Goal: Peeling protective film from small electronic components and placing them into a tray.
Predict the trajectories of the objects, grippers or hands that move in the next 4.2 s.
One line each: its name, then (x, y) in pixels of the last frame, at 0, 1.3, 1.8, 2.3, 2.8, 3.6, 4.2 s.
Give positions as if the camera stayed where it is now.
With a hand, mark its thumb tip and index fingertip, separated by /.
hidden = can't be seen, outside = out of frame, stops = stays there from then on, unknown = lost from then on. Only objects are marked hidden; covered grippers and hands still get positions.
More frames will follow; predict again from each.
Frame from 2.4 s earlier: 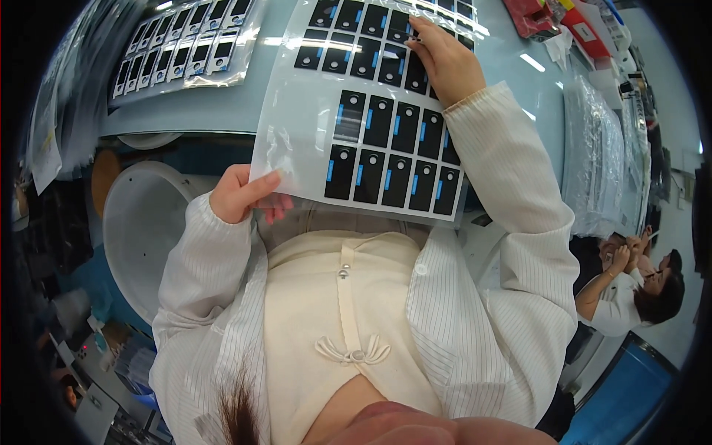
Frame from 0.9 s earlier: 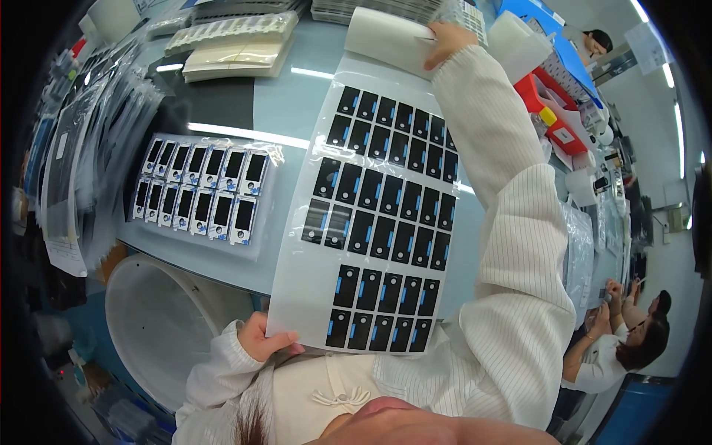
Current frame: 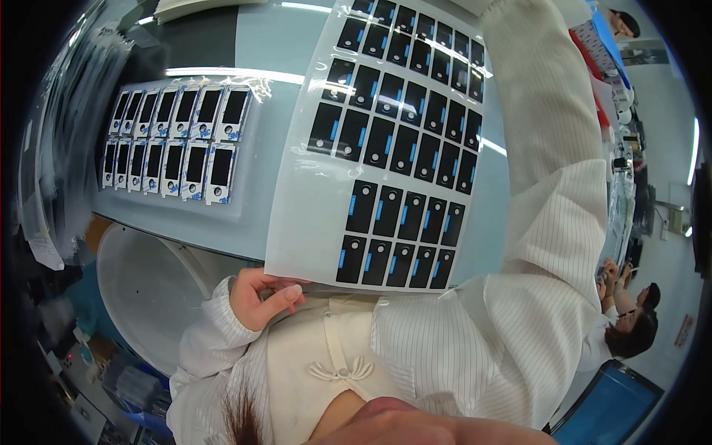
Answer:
long film sheet with black panels: (395, 117) (403, 156) (386, 174) (388, 175) (389, 164) stops
small metal knife: hidden hidden (457, 154) (457, 152) (458, 148) (350, 244) (312, 275)
left hand: (294, 288)/(305, 282) (293, 274)/(309, 290) (290, 268)/(305, 277) (288, 264)/(303, 271) (286, 262)/(303, 270) (297, 272)/(312, 273) (285, 274)/(296, 273)
right hand: outside (460, 61)/(474, 44) (445, 139)/(453, 113) (447, 137)/(455, 114) (446, 133)/(453, 113) (380, 257)/(358, 236) (341, 284)/(317, 266)

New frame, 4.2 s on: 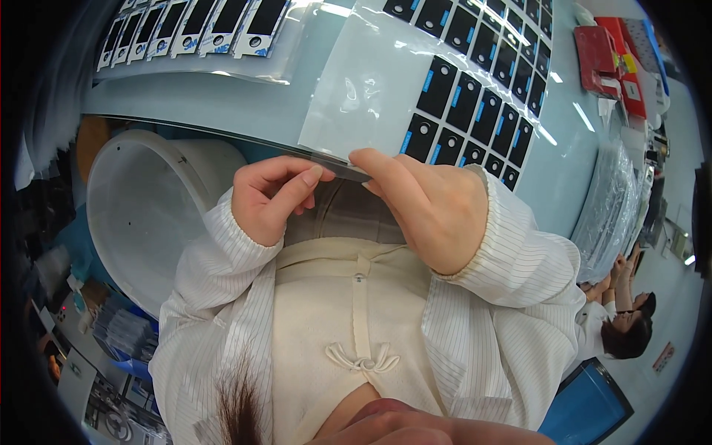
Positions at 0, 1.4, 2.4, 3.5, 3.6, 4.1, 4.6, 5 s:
long film sheet with black panels: (462, 44) (462, 44) (462, 44) (473, 93) (469, 103) (450, 115) (437, 135) (440, 143)
small metal knife: (356, 169) (483, 215) (475, 190) (429, 272) (424, 283) (510, 197) (490, 211) (513, 216)
thin clear film strip: (339, 168) (402, 189) hidden hidden hidden hidden hidden hidden
left hand: (312, 175)/(325, 176) (309, 172)/(319, 172) (127, 219)/(130, 238) (313, 170)/(321, 172) (329, 200)/(321, 188) (313, 221)/(304, 202) (307, 247)/(301, 230) (308, 251)/(307, 226)
right hand: (391, 188)/(367, 155) (506, 232)/(499, 216) (467, 212)/(486, 171) (447, 258)/(451, 233) (443, 272)/(445, 248) (494, 210)/(520, 169) (473, 227)/(497, 182) (494, 230)/(516, 191)

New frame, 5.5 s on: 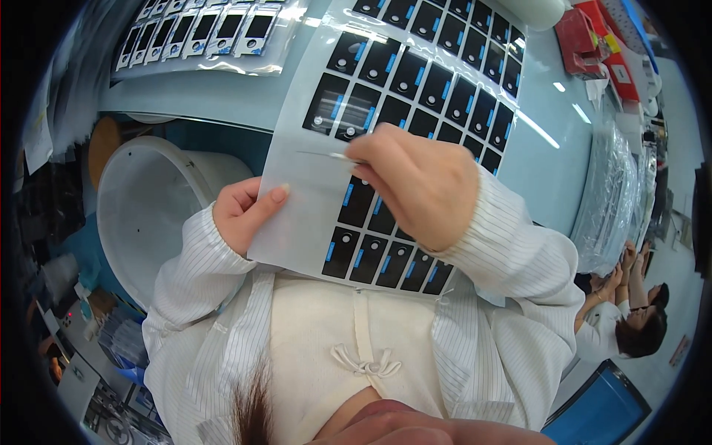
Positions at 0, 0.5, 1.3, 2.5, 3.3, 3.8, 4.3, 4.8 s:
long film sheet with black panels: (428, 100) (423, 98) (421, 108) (461, 70) stops
small metal knife: (336, 157) (307, 140) (338, 152) (511, 236) (525, 249) (536, 313) (501, 274) (567, 244)
cut sheet of ten black panels: hidden hidden hidden (360, 235) (384, 252) (415, 273) (417, 262) (543, 156)
left hand: (281, 188)/(292, 195) (285, 191)/(295, 198) (284, 195)/(293, 203) (278, 213)/(286, 212) (266, 239)/(275, 234) (324, 251)/(332, 243) (347, 238)/(381, 244) (414, 153)/(410, 98)
right hand: (374, 167)/(369, 154) (332, 150)/(333, 141) (382, 176)/(365, 159) (533, 243)/(533, 239) (508, 263)/(512, 258) (534, 308)/(530, 313) (486, 283)/(479, 254) (561, 223)/(557, 228)

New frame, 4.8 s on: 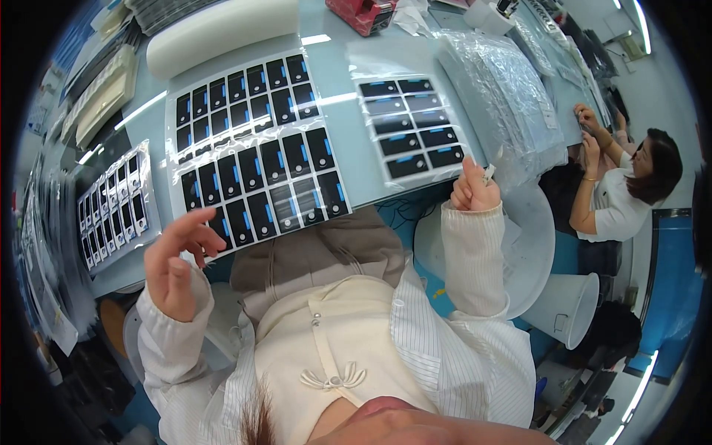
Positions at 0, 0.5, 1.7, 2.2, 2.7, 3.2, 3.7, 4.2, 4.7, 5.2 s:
long film sheet with black panels: (254, 133) (254, 133) (280, 196) (259, 180) (255, 180) (258, 180) (261, 183) (265, 183) (272, 185) (267, 182)
white film roll: (222, 33) (222, 33) (303, 47) (293, 56) (236, 76) stops
small metal knife: (488, 174) (410, 168) (346, 188) (214, 254) (205, 260) (208, 260) (246, 248) (281, 234) (373, 207) (365, 237)
cut sheet of ten black panels: (408, 120) (420, 107) stops
left hand: (172, 262)/(203, 209) (252, 298)/(258, 282) (238, 294)/(238, 282) (242, 303)/(242, 287) (241, 303)/(238, 285) (241, 303)/(242, 287) (242, 303)/(244, 287) (245, 301)/(246, 289) (245, 302)/(244, 290) (249, 308)/(250, 292)
right hand: (466, 162)/(468, 169) (394, 157)/(386, 140) (341, 201)/(332, 176) (232, 251)/(226, 247) (232, 258)/(215, 254) (244, 261)/(223, 257) (278, 252)/(260, 245) (303, 236)/(301, 231) (395, 204)/(396, 206) (354, 237)/(336, 216)

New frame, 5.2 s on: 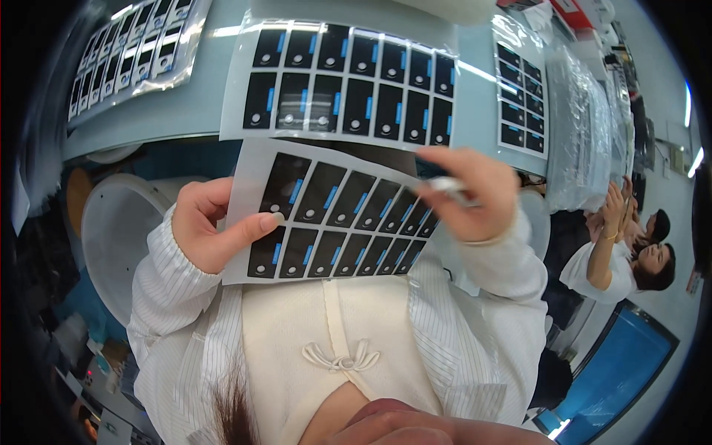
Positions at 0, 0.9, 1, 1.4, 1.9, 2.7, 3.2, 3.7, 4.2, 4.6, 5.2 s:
long film sheet with black panels: (350, 78) (350, 78) (350, 78) (350, 78) (357, 73) (348, 63) (350, 31) stops
small metal knife: (447, 186) (539, 272) (540, 272) (479, 226) (554, 181) (588, 129) (526, 5) (603, 47) hidden hidden hidden
cut sheet of fourteen black panels: (334, 217) (352, 230) (357, 229) (370, 207) (514, 90) (518, 70) stops
red tape dispenser: outside outside outside outside outside outside outside (582, 25) (573, 28) (567, 14) (569, 13)
left hand: (266, 219)/(270, 199) (289, 216)/(296, 204) (296, 214)/(304, 205) (306, 196)/(320, 163) (301, 76)/(314, 39) (320, 82)/outside (320, 85)/outside (331, 86)/outside unknown
right hand: (428, 180)/(429, 149) (532, 271)/(541, 268) (528, 267)/(535, 265) (456, 227)/(457, 220) (547, 169)/(551, 168) (568, 120)/(560, 119) outside/(518, 2) (579, 27)/(589, 46) (568, 32)/(576, 51) (566, 26)/(572, 45) (577, 26)/(593, 49)

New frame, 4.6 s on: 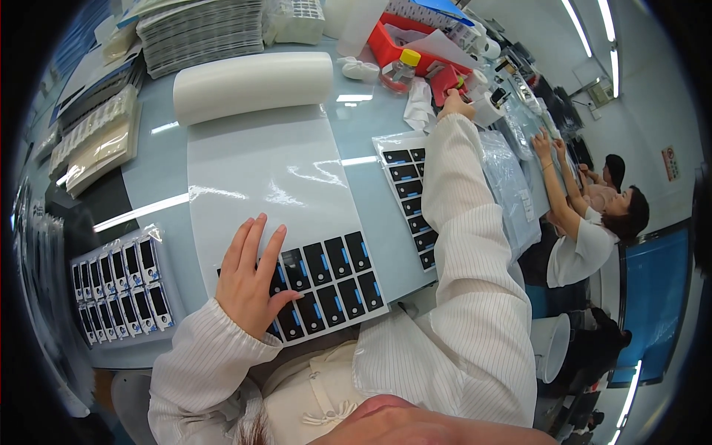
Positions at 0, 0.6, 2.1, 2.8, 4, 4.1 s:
small metal knife: hidden hidden (358, 115) (349, 155) stops
red tape dispenser: (446, 82) (447, 87) (441, 104) stops
clear sheet of white-framed panels: (121, 289) (121, 289) (121, 289) (124, 300) (127, 305) (127, 305)
right hand: (450, 91)/(462, 104) (459, 90)/(480, 101) (360, 124)/(368, 112) (371, 213)/(365, 198) (193, 318)/(191, 306) (194, 319)/(191, 306)

